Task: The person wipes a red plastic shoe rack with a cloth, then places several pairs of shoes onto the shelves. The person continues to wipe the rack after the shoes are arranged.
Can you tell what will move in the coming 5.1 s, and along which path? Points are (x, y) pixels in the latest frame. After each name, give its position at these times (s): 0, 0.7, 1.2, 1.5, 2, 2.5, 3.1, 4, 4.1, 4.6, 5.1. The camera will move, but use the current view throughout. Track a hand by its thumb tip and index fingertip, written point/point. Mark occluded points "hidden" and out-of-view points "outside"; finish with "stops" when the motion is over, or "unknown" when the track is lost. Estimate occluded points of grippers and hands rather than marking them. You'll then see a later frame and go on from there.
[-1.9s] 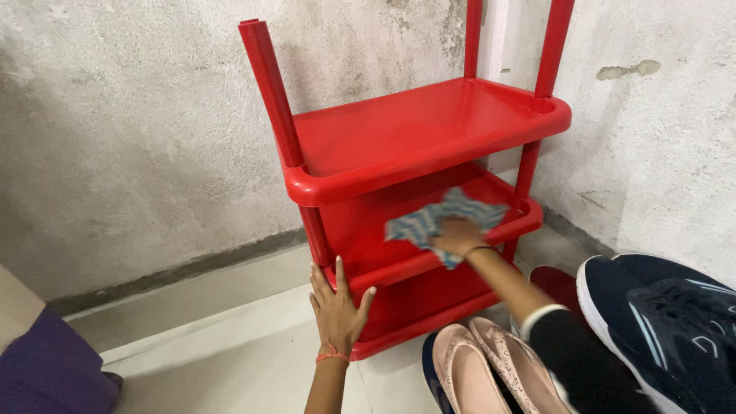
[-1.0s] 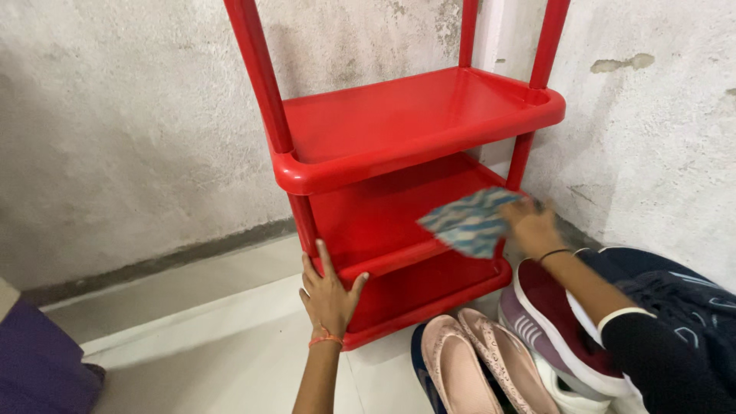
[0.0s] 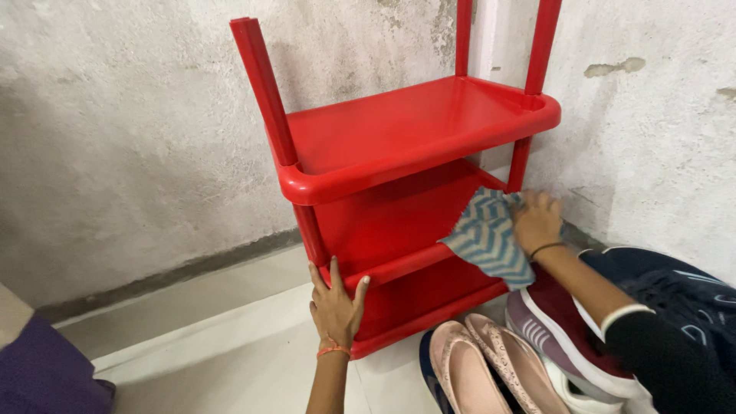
blue and grey zigzag cloth: (489, 233) (444, 229) (383, 224) (349, 253) (463, 217) (376, 236) (435, 187) (353, 256) (350, 260) (490, 210) (329, 269)
left hand: (366, 278)/(331, 259) (368, 280)/(333, 259) (363, 278)/(327, 255) (333, 271)/(300, 257) (350, 279)/(313, 255) (334, 244)/(308, 252) (332, 248)/(313, 251) (322, 250)/(306, 244) (321, 255)/(304, 244) (329, 267)/(305, 251) (311, 294)/(303, 286)
right hand: (508, 216)/(510, 207) (455, 235)/(453, 229) (365, 249)/(364, 229) (335, 265)/(344, 276) (486, 241)/(473, 221) (365, 272)/(376, 268) (390, 190)/(403, 169) (344, 291)/(342, 275) (359, 295)/(355, 278) (469, 250)/(496, 217) (331, 339)/(314, 322)

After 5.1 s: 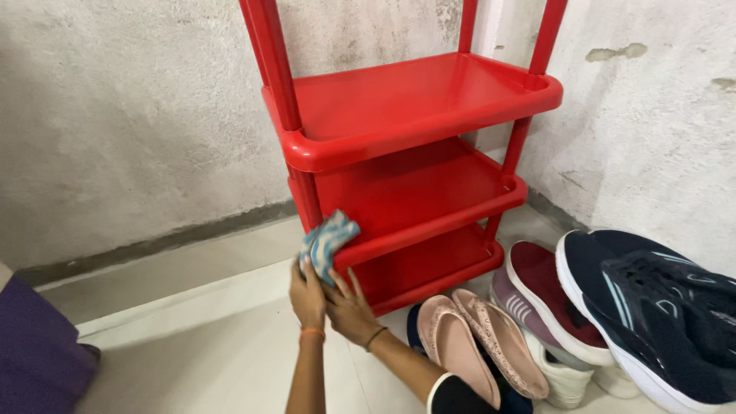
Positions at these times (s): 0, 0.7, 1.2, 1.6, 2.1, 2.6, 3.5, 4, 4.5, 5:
blue and grey zigzag cloth: (328, 243) (476, 274) (429, 276) (468, 248) (461, 249) (454, 250) (342, 317) (291, 398) (300, 390) (300, 390)
pink flip-flop: (455, 351) (455, 351) (455, 351) (455, 351) (455, 351) (455, 351) (455, 351) (418, 408) (435, 389) (440, 386)
pink flip-flop: (501, 343) (501, 343) (501, 343) (501, 343) (501, 343) (501, 343) (501, 343) (501, 343) (479, 319) (476, 321)
left hand: (310, 267)/(302, 259) (364, 325)/(339, 304) (357, 321)/(334, 300) (358, 323)/(336, 303) (357, 320)/(334, 301) (355, 319)/(335, 301) (323, 333)/(316, 327) (333, 376)/(321, 371) (417, 381)/(406, 385) (419, 401)/(411, 392)
right hand: (330, 310)/(313, 294) (453, 286)/(458, 280) (432, 257)/(427, 254) (433, 265)/(450, 254) (374, 273)/(377, 269) (428, 262)/(435, 263) (340, 356)/(330, 332) (404, 399)/(386, 369) (489, 337)/(484, 320) (514, 342)/(518, 332)

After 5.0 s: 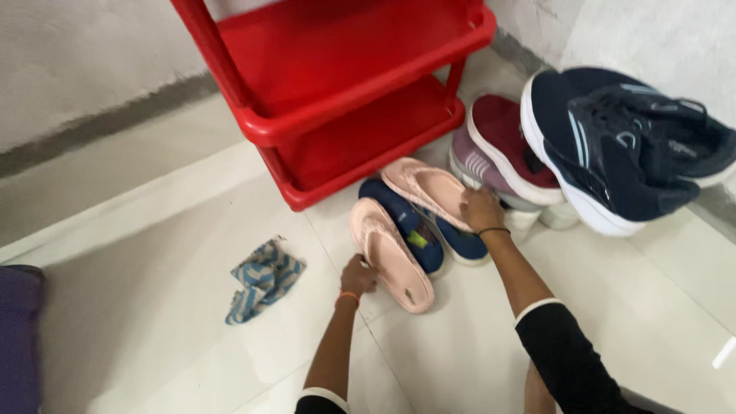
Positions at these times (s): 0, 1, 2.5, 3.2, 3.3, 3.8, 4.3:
pink flip-flop: (392, 255) (366, 228) (291, 161) (311, 162) stops
pink flip-flop: (429, 191) (432, 193) (332, 144) (343, 142) stops
blue slip-on shoe: (406, 223) (406, 223) (406, 223) (389, 217) (394, 217) (411, 212) (415, 166)
blue slip-on shoe: (460, 239) (460, 239) (460, 239) (441, 215) (446, 216) (454, 209) (447, 128)
left hand: (376, 270)/(369, 264) (352, 239)/(344, 236) (327, 170)/(312, 149) (441, 269)/(418, 237) (434, 273)/(423, 241) (432, 267)/(442, 244) (442, 225)/(453, 196)
right hand: (463, 206)/(468, 195) (470, 218)/(473, 216) (349, 151)/(356, 136) (457, 277)/(456, 246) (460, 281)/(460, 250) (471, 251)/(477, 230) (470, 183)/(480, 165)

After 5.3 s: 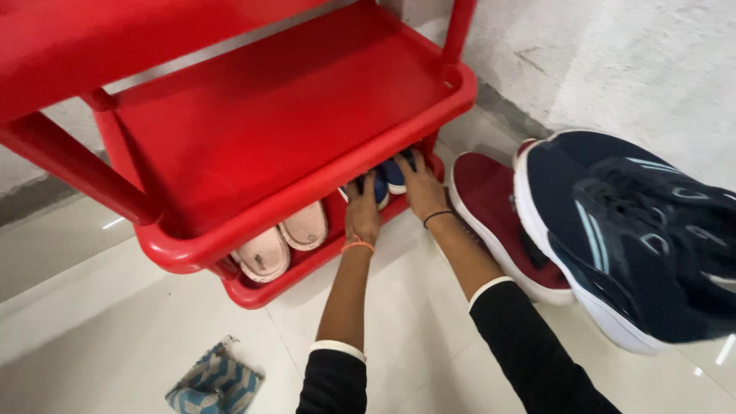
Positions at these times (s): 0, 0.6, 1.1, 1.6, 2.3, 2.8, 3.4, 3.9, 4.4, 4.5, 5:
blue slip-on shoe: (398, 170) (416, 180) stops
dark navy sneaker: (615, 247) (615, 247) (615, 247) (606, 248) (513, 245) (210, 176) (175, 165) (180, 167) stops
dark navy sneaker: (673, 190) (673, 190) (670, 209) (646, 204) (637, 222) (341, 162) (259, 129) (257, 140) (274, 128) stops
maroon slip-on shoe: (500, 221) (500, 221) (500, 221) (500, 221) (500, 221) (500, 221) (500, 221) (500, 221) (500, 221) (500, 221) (529, 231)
maroon slip-on shoe: (527, 147) (527, 147) (527, 147) (527, 147) (527, 147) (527, 147) (527, 147) (527, 147) (527, 147) (596, 218) (585, 222)
left hand: (371, 209)/(371, 167) (463, 261)/(445, 214) outside (689, 352)/(706, 328) (576, 372)/(598, 327) (287, 268)/(264, 210) (227, 220)/(185, 156) (217, 213)/(169, 148) (416, 254)/(366, 191) (482, 273)/(447, 207) (583, 307)/(569, 254)
right hand: (414, 188)/(398, 154) (463, 255)/(457, 234) outside outside/(716, 258) outside (407, 226)/(405, 180) (276, 166)/(253, 123) (276, 174)/(237, 106) (594, 213)/(570, 172) (632, 243)/(617, 201) (659, 302)/(651, 261)

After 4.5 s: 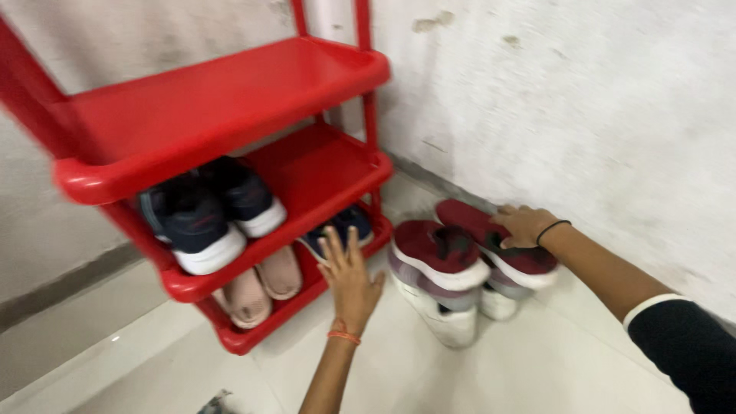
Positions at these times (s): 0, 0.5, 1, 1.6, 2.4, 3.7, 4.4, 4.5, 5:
maroon slip-on shoe: (439, 254) (436, 252) (430, 254) (331, 193) (299, 172) (285, 174) stops
maroon slip-on shoe: (497, 241) (495, 243) (503, 249) (415, 185) (332, 147) (337, 157) stops
mauve striped slip-on shoe: (428, 284) (428, 284) (428, 284) (428, 284) (428, 284) (428, 269) (427, 276) (421, 269) (337, 255)
mauve striped slip-on shoe: (503, 283) (503, 283) (503, 283) (503, 283) (503, 283) (476, 256) (482, 277) (479, 271) (451, 231)
left hand: (387, 274)/(350, 229) (476, 299)/(460, 262) (463, 322)/(464, 280) (370, 265)/(373, 221) (310, 199)/(298, 174) (472, 303)/(442, 272) (452, 325)/(454, 298) (444, 323)/(447, 297) (375, 308)/(363, 254)
right hand: (499, 247)/(487, 222) (532, 289)/(521, 261) (539, 286)/(541, 271) (451, 223)/(453, 203) (330, 176)/(326, 155) (511, 302)/(490, 270) (518, 320)/(508, 299) (518, 319)/(509, 297) (500, 283)/(500, 251)

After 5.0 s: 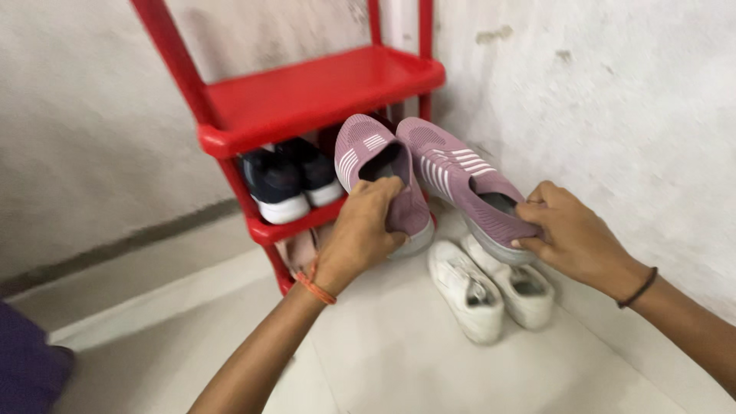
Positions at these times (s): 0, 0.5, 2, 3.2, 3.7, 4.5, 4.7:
mauve striped slip-on shoe: (382, 178) (236, 62) (223, 70) hidden hidden (226, 98) (226, 98)
mauve striped slip-on shoe: (469, 187) (334, 72) (279, 88) stops
white lace-up sneaker: (466, 291) (466, 291) (466, 291) (461, 273) (454, 280) (409, 246) (367, 207)
white lace-up sneaker: (514, 284) (514, 284) hidden (499, 267) (493, 275) (484, 239) (457, 192)
left hand: (405, 240)/(401, 196) (279, 115)/(271, 72) (235, 115)/(218, 63) (481, 334)/(484, 307) (457, 325)/(468, 307) (423, 308)/(434, 281) (394, 270)/(407, 241)
right hand: (512, 246)/(515, 220) (360, 109)/(354, 75) (322, 128)/(305, 96) (529, 314)/(521, 304) (519, 316)/(509, 300) (539, 285)/(531, 257) (528, 236)/(521, 207)

